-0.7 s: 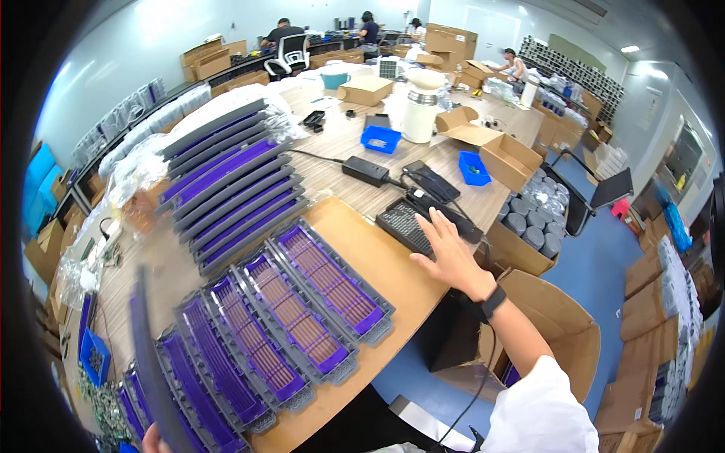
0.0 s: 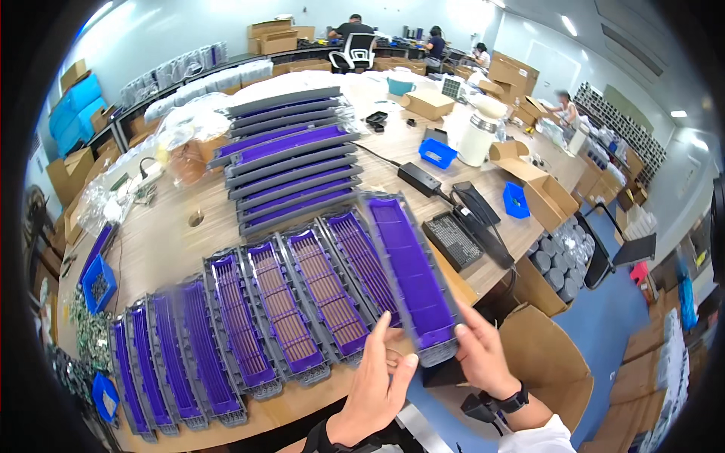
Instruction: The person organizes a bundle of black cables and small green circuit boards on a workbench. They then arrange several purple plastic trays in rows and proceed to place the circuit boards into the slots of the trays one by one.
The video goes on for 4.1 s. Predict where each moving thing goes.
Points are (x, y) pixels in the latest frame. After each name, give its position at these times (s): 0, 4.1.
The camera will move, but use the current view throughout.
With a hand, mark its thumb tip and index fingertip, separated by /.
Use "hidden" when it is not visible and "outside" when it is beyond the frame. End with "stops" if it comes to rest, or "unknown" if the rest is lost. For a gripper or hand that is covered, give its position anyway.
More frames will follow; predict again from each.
purple and gray plastic tray: (410, 272) (403, 246)
left hand: (407, 357)/(386, 318) (82, 324)/(75, 313)
right hand: (455, 329)/(450, 299) (404, 309)/(410, 276)

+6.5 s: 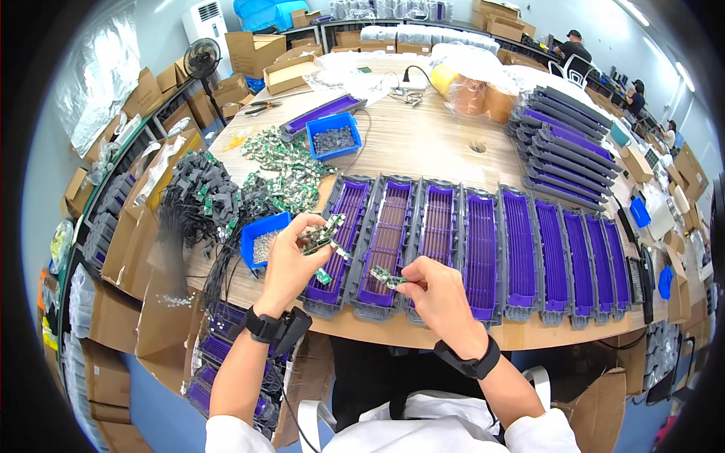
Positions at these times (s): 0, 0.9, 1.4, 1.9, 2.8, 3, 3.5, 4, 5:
bunch of small green circuit boards: (322, 236) (395, 255) (447, 257) (467, 272) (472, 266) (464, 268) (496, 270) (553, 281) (576, 276)
small green circuit board: hidden (412, 273) hidden hidden hidden hidden hidden (428, 287) (428, 287)
small green circuit board: hidden hidden (485, 280) (487, 294) stops
left hand: (328, 248)/(323, 227) (403, 268)/(397, 249) (456, 275)/(451, 255) (476, 288)/(474, 268) (485, 281)/(485, 264) (477, 281)/(477, 263) (506, 283)/(508, 264) (559, 293)/(562, 276) (582, 291)/(582, 278)
right hand: (401, 286)/(407, 272) (418, 280)/(423, 268) (500, 284)/(502, 277) (502, 279)/(507, 259) (524, 290)/(529, 278) (497, 306)/(507, 292) (558, 289)/(561, 283) (562, 286)/(567, 279) (590, 296)/(591, 296)

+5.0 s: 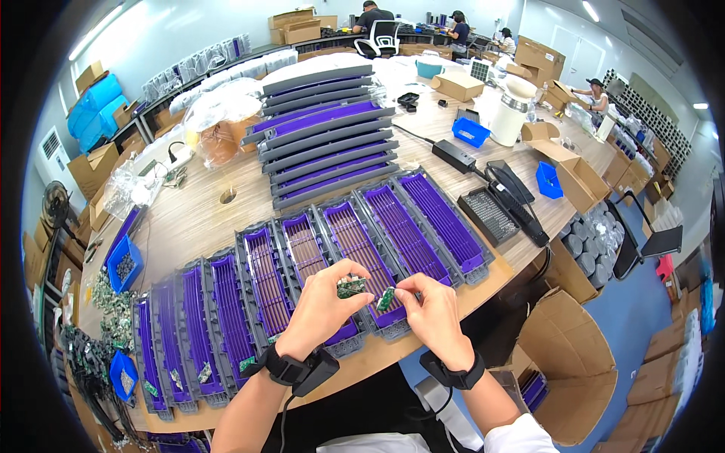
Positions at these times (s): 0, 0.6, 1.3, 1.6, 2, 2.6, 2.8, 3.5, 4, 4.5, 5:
bunch of small green circuit boards: (351, 287) (362, 283) (359, 274) (340, 282) (326, 286) (357, 295) (352, 294) (103, 320) hidden hidden hidden
small green circuit board: hidden hidden hidden hidden hidden (369, 293) (414, 249) (461, 247) stops
left hand: (372, 299)/(365, 282) (382, 279)/(379, 275) (380, 270)/(378, 268) (357, 291)/(356, 272) (337, 295)/(340, 276) (368, 304)/(368, 272) (349, 303)/(347, 266) (111, 328)/(107, 314) (107, 331)/(103, 317) (106, 343)/(104, 338) (220, 359)/(217, 338)
right hand: (399, 291)/(403, 288) (381, 294)/(382, 279) (389, 306)/(398, 293) (385, 303)/(400, 298) (396, 293)/(402, 296) (379, 289)/(378, 281) (431, 256)/(433, 254) (501, 259)/(500, 254) (508, 263)/(507, 259) (487, 266)/(487, 260) (464, 252)/(470, 245)

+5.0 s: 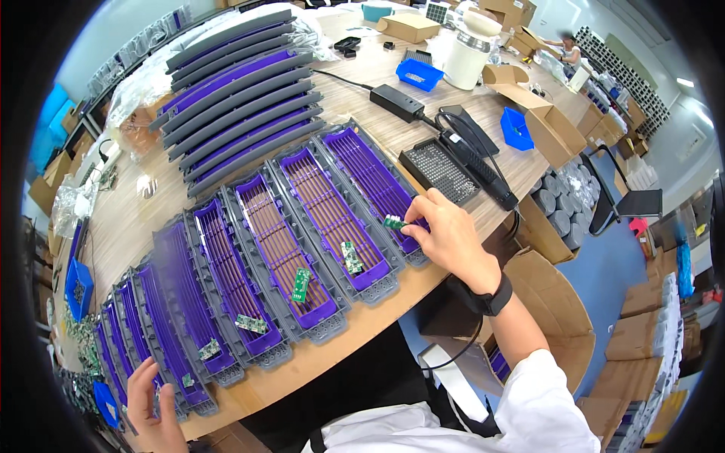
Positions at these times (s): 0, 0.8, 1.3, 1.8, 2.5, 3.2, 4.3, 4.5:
small green circuit board: (351, 257) (351, 257) (351, 257) (351, 257) (351, 257) (351, 257) (377, 296) (378, 295)
small green circuit board: (395, 223) (410, 273) (431, 279) (428, 260) (422, 257) hidden hidden hidden
left hand: (161, 386)/(153, 366) (424, 318)/(408, 278) (428, 291)/(418, 270) (424, 292)/(409, 279) (415, 277)/(414, 266) (365, 317)/(362, 301) (378, 318)/(369, 300) (376, 314)/(370, 302)
right hand: (409, 226)/(416, 217) (422, 299)/(419, 279) (453, 281)/(445, 273) (445, 264)/(442, 255) (441, 264)/(431, 254) (375, 263)/(359, 246) (395, 292)/(390, 284) (393, 291)/(390, 283)

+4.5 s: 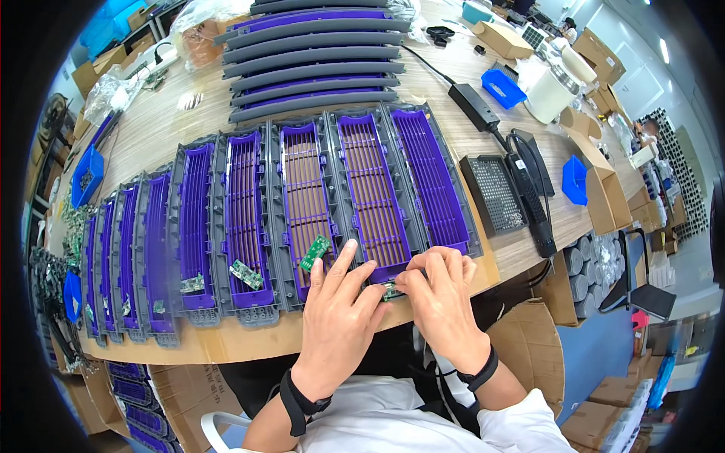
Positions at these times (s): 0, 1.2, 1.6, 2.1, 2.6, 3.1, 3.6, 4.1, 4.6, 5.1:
small green circuit board: (246, 275) (246, 275) (246, 275) (246, 275) (246, 275) (246, 275) (246, 275) (241, 273) (256, 329) (257, 341)
small green circuit board: (315, 253) (303, 267) (298, 303) (288, 310) (321, 311) (326, 307) hidden hidden hidden (308, 316)
left hand: (380, 308)/(380, 294) (298, 304)/(284, 283) (310, 316)/(296, 291) (312, 326)/(302, 289) (311, 327)/(305, 310) (317, 328)/(314, 310) (243, 333)/(231, 319) (238, 330)/(224, 314) (272, 347)/(258, 327) (263, 356)/(251, 328)
right hand: (408, 291)/(408, 282) (331, 262)/(322, 253) (319, 308)/(321, 282) (325, 318)/(314, 308) (363, 320)/(349, 306) (362, 320)/(347, 304) (265, 290)/(263, 279) (261, 275)/(259, 265) (270, 331)/(269, 309) (299, 338)/(281, 332)

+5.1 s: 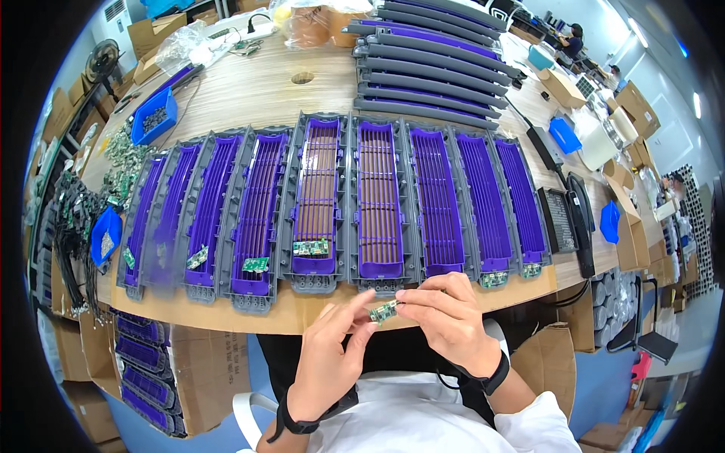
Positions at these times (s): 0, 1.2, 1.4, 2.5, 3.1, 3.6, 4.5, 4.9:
small green circuit board: (310, 247) (310, 247) (310, 247) (310, 247) (319, 252) (310, 269) (310, 287) (309, 288)
small green circuit board: (384, 310) (385, 285) (382, 288) (384, 296) (384, 296) hidden hidden hidden
left hand: (376, 328)/(373, 298) (370, 301)/(372, 291) (365, 303)/(367, 291) (306, 264)/(307, 239) (305, 260)/(309, 252) (303, 283)/(304, 279) (306, 298)/(306, 277) (299, 303)/(297, 284)
right hand: (416, 313)/(407, 304) (404, 304)/(399, 289) (404, 312)/(399, 295) unknown

